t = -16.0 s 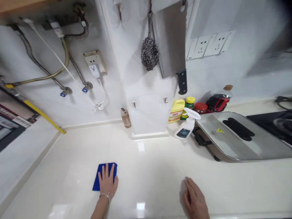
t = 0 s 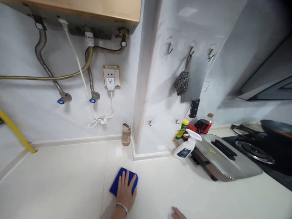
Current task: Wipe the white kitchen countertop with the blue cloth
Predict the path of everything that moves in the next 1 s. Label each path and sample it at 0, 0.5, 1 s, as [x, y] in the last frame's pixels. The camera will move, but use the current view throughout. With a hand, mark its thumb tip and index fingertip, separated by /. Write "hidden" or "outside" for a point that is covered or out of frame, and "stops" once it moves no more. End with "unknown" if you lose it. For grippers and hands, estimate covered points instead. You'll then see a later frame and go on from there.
blue cloth: [124, 183] [109, 173] [146, 204]
left hand: [134, 188]/[136, 176] [118, 174]/[119, 164] outside/[160, 201]

